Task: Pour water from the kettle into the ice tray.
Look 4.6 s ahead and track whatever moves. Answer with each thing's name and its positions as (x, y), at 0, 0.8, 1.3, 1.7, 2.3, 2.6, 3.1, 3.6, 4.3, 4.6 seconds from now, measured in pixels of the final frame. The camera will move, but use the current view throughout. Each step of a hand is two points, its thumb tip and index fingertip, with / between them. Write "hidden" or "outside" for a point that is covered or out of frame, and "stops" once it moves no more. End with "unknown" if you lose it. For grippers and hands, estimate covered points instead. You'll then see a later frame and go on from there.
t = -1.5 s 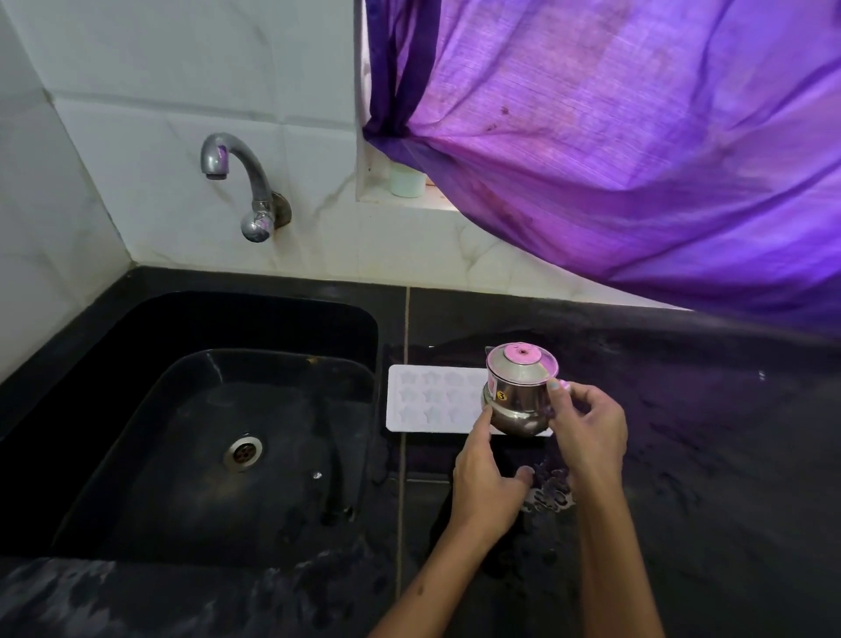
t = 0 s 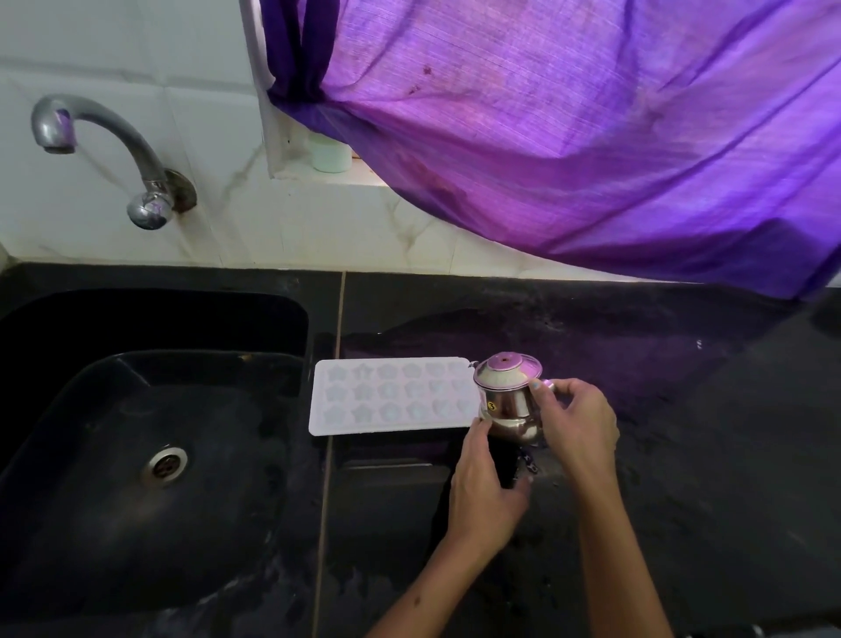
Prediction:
small steel kettle: (510, 397) (514, 383) (503, 388) (499, 387) (497, 392) (496, 391) (496, 392) (480, 383) (471, 386) (470, 388)
left hand: (528, 472)/(512, 419) (527, 458)/(496, 389) (521, 459)/(484, 394) (519, 456)/(482, 392) (518, 459)/(473, 395) (516, 460)/(478, 396) (510, 462)/(477, 399) (504, 458)/(452, 388) (501, 458)/(450, 394) (499, 458)/(451, 396)
right hand: (534, 377)/(538, 391) (542, 367)/(543, 381) (526, 373)/(529, 388) (521, 368)/(527, 384) (519, 371)/(523, 389) (520, 374)/(522, 389) (518, 370)/(523, 388) (501, 361)/(509, 380) (494, 361)/(498, 384) (494, 363)/(499, 383)

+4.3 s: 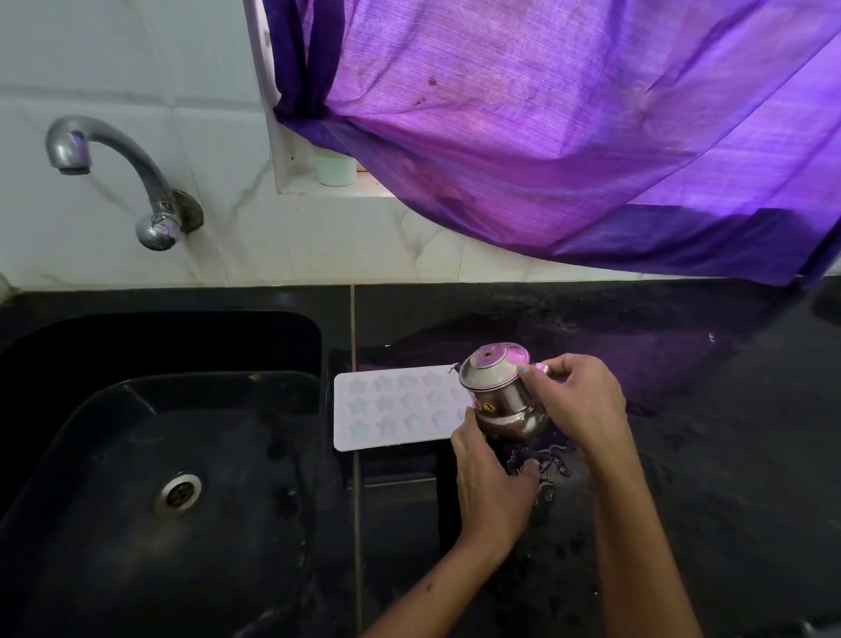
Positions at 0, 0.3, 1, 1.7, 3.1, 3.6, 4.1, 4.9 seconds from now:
small steel kettle: (501, 389) (500, 391) (482, 383) (477, 387) (447, 386) (448, 389) (440, 387) (420, 388)
left hand: (537, 461)/(478, 399) (535, 461)/(479, 401) (519, 457)/(455, 393) (522, 459)/(458, 398) (507, 458)/(431, 401) (505, 459)/(428, 404) (498, 453)/(415, 401) (493, 448)/(404, 398)
right hand: (524, 362)/(530, 385) (525, 364)/(532, 384) (508, 354)/(514, 374) (497, 358)/(503, 373) (463, 354)/(471, 370) (463, 356)/(472, 374) (460, 357)/(466, 374) (435, 358)/(442, 374)

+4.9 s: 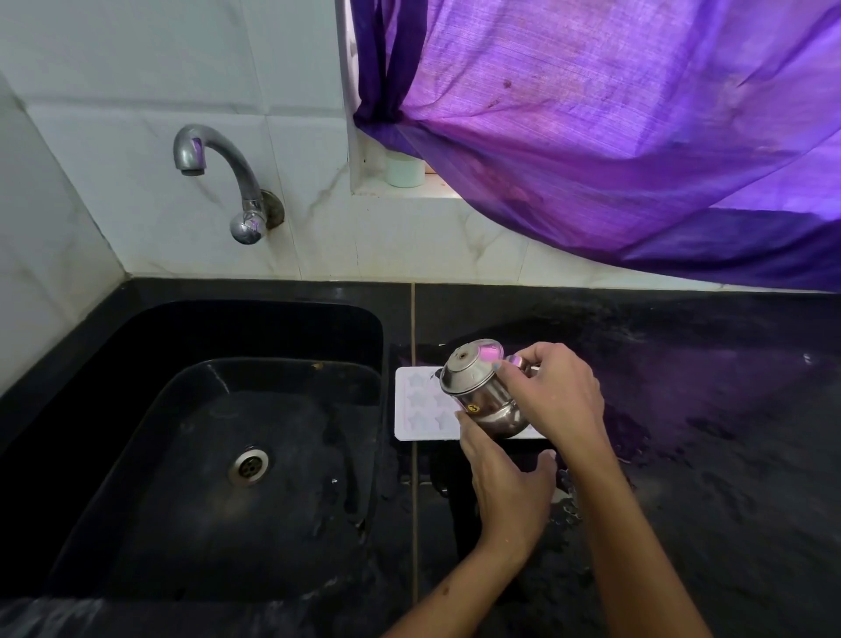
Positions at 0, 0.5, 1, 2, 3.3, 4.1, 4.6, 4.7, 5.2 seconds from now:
small steel kettle: (484, 385) (515, 388) (633, 412) (631, 426) (604, 418) (592, 416) (584, 412) (584, 412) (578, 405)
left hand: (555, 452)/(466, 395) (569, 462)/(486, 397) (627, 464)/(608, 415) (627, 467)/(629, 427) (613, 467)/(591, 425) (612, 474)/(575, 423) (622, 474)/(566, 417) (622, 473)/(566, 417) (614, 466)/(548, 411)
right hand: (502, 357)/(507, 373) (541, 368)/(546, 387) (668, 389)/(675, 415) (661, 402)/(666, 422) (625, 390)/(638, 408) (615, 389)/(629, 409) (605, 384)/(618, 401) (603, 384)/(616, 401) (606, 380)/(611, 396)

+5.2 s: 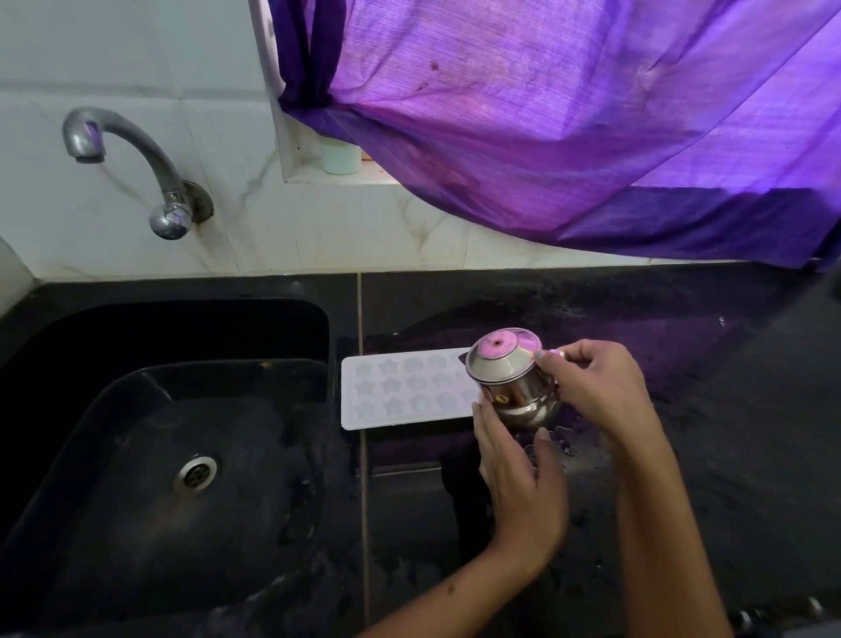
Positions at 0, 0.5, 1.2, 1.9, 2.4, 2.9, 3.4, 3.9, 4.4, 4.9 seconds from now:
small steel kettle: (513, 378) (487, 379) (486, 384) (492, 376) (459, 381) (456, 386) (460, 388) (444, 381) (424, 383) (424, 385)
left hand: (546, 431)/(487, 386) (534, 431)/(469, 393) (535, 434)/(467, 399) (529, 434)/(465, 390) (481, 426)/(438, 396) (480, 427)/(438, 402) (478, 428)/(437, 401) (448, 428)/(419, 398) (437, 426)/(408, 398) (441, 425)/(410, 396)
right hand: (536, 351)/(541, 365) (504, 354)/(518, 369) (499, 358)/(514, 373) (511, 349)/(520, 366) (477, 360)/(485, 376) (472, 365)/(481, 382) (478, 365)/(488, 384) (461, 354)/(472, 373) (435, 355)/(445, 368) (437, 362)/(450, 383)

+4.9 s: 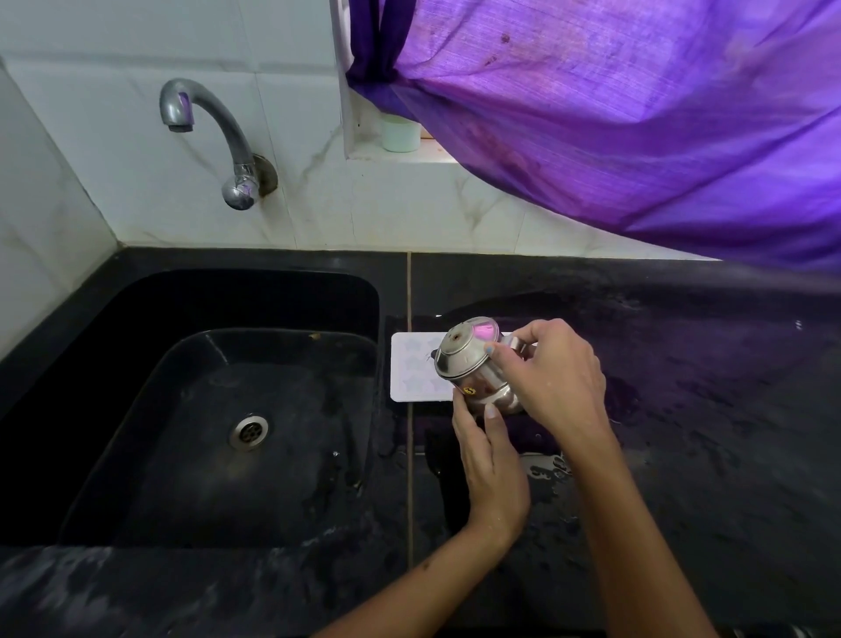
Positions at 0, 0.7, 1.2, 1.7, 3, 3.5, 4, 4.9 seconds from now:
small steel kettle: (477, 363) (489, 347) (493, 326) (484, 273) (473, 268) stops
left hand: (493, 403)/(461, 373) (474, 375)/(465, 350) (453, 325)/(463, 299) (451, 275)/(455, 255) (415, 274)/(401, 273) (398, 352)/(401, 364) (396, 372)/(408, 363) (389, 404)/(382, 384)
right hand: (494, 340)/(505, 361) (521, 342)/(524, 355) (521, 330)/(522, 326) (512, 271)/(512, 267) (533, 281)/(535, 294) (565, 353)/(562, 366) (562, 361)/(547, 369) (570, 365)/(566, 386)

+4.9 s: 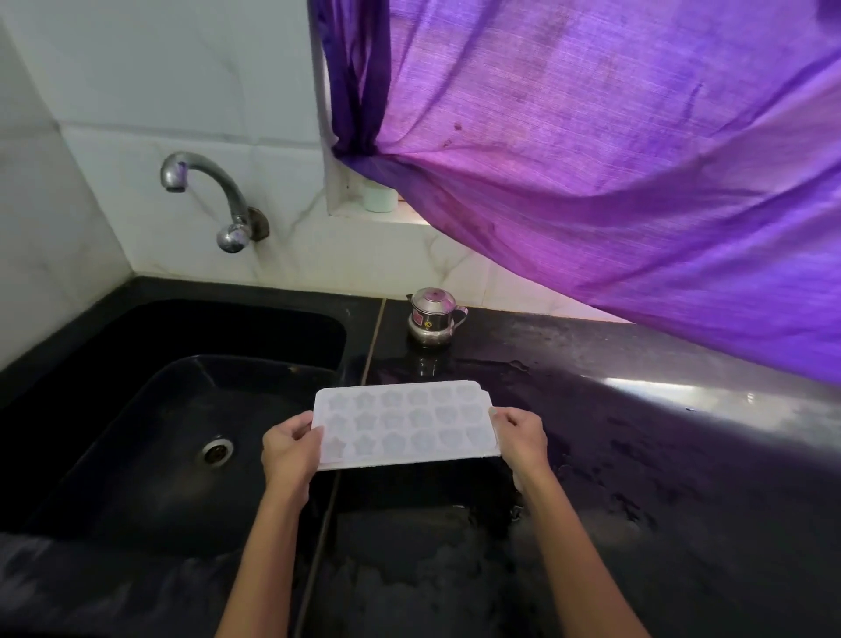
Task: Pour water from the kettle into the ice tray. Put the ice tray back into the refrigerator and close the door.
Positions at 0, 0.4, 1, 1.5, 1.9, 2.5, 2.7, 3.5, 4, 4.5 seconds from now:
white ice tray: (405, 424) (326, 487) outside hidden hidden hidden hidden hidden hidden hidden
left hand: (320, 434)/(320, 416) (205, 547)/(209, 520) unknown
right hand: (495, 414)/(493, 434) (434, 425)/(442, 457) outside unknown

